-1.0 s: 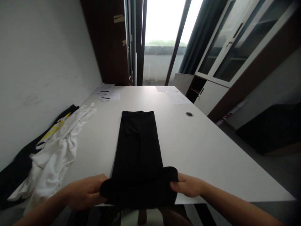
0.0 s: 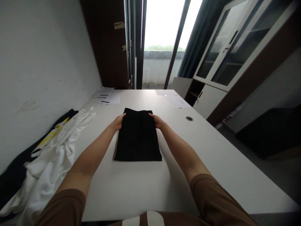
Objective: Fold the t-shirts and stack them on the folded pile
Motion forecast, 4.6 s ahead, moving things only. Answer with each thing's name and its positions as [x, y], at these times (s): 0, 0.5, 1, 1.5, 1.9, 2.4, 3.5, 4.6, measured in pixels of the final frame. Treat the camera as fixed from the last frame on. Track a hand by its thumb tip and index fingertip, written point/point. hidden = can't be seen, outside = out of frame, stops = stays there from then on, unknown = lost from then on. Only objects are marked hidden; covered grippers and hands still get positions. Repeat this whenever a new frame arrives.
left hand: [127, 114]/[132, 118] [128, 118]/[127, 113] [126, 119]/[125, 115] [135, 136]/[138, 130] [135, 148]/[139, 140] [119, 153]/[121, 144] [121, 157]/[119, 158] [151, 148]/[155, 140]
right hand: [148, 114]/[146, 118] [148, 116]/[150, 117] [148, 116]/[150, 117] [138, 123]/[138, 118] [130, 126]/[127, 122] [124, 126]/[123, 119] [126, 124]/[124, 120] [159, 151]/[155, 149]

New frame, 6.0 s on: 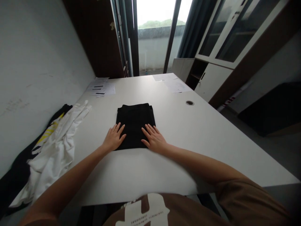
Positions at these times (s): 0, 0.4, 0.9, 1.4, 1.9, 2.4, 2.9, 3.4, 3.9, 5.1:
left hand: [125, 135]/[125, 126] [137, 129]/[136, 118] [127, 112]/[123, 109] [130, 114]/[126, 110] [126, 114]/[122, 110] [133, 113]/[132, 108] [132, 122]/[130, 115] [137, 152]/[143, 141] [132, 140]/[134, 130] [116, 115]/[114, 112]
right hand: [142, 141]/[142, 129] [142, 119]/[141, 113] [142, 112]/[146, 107] [141, 112]/[142, 107] [138, 110]/[140, 105] [141, 114]/[143, 108] [142, 117]/[142, 110] [141, 121]/[140, 114] [141, 130]/[142, 121] [144, 128]/[142, 120]

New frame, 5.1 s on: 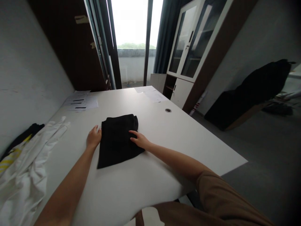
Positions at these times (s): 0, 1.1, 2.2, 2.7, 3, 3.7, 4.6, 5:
black garment: [119, 139] [167, 114] [171, 113] stops
white t-shirt: [27, 171] [27, 171] [19, 192] [67, 182] [89, 175] [114, 173] [113, 146] [108, 148]
left hand: [101, 129]/[99, 125] [102, 131]/[100, 127] [54, 156]/[53, 153] [112, 142]/[113, 138] [107, 142]/[104, 137] [132, 160]/[136, 150] [82, 138]/[82, 136] [95, 136]/[95, 130]
right hand: [131, 138]/[129, 131] [180, 112]/[175, 109] [159, 120]/[159, 116] [126, 129]/[123, 127] [124, 128]/[122, 127] [125, 126]/[125, 124] [145, 116]/[145, 116] [121, 126]/[124, 123]

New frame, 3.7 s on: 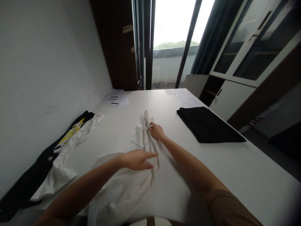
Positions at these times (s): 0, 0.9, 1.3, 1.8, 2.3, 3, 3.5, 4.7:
white t-shirt: [134, 169] [136, 145] [132, 145] [130, 144] [126, 129] [140, 139] [137, 147] [136, 155]
left hand: [152, 164]/[157, 155] [112, 129]/[113, 128] [122, 130]/[123, 125] [124, 134]/[123, 136] [111, 132]/[113, 129] [158, 168]/[162, 172] [131, 168]/[132, 167] [121, 125]/[120, 122]
right hand: [150, 127]/[150, 126] [172, 122]/[172, 121] [146, 127]/[149, 124] [157, 119]/[155, 121] unknown

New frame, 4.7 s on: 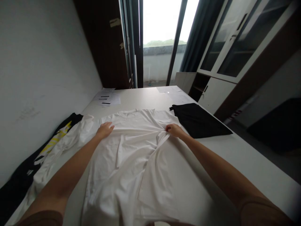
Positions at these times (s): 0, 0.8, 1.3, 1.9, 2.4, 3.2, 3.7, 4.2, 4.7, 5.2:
white t-shirt: [132, 157] [135, 149] [133, 147] [130, 147] [124, 146] [127, 147] [126, 146] [124, 145] [126, 149] [132, 155]
left hand: [114, 127]/[112, 123] [122, 115]/[119, 111] [110, 113]/[107, 111] [98, 116]/[95, 115] [93, 111]/[89, 111] unknown
right hand: [169, 131]/[166, 132] [148, 112]/[149, 109] [148, 110]/[149, 106] [170, 109]/[173, 108] [165, 106]/[167, 104] [165, 113]/[166, 111] [172, 105]/[174, 103] [171, 107]/[170, 106] [158, 163]/[156, 160] [193, 182]/[193, 183]

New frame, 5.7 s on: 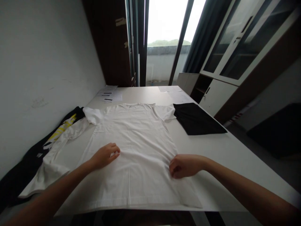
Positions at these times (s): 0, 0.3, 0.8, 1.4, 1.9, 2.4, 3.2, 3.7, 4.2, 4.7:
white t-shirt: [133, 148] [135, 147] [136, 143] [138, 142] [139, 141] [139, 140] [144, 136] [140, 131] [137, 131] [136, 134]
left hand: [118, 153]/[119, 154] [122, 128]/[123, 126] [124, 115]/[121, 111] unknown
right hand: [176, 177]/[173, 177] [155, 124]/[154, 124] [156, 110]/[157, 108] [166, 105]/[170, 104] [166, 107]/[168, 104] [171, 103]/[172, 98] [177, 109]/[178, 104] [173, 107]/[172, 104] [177, 104]/[175, 100] [180, 109]/[180, 106]

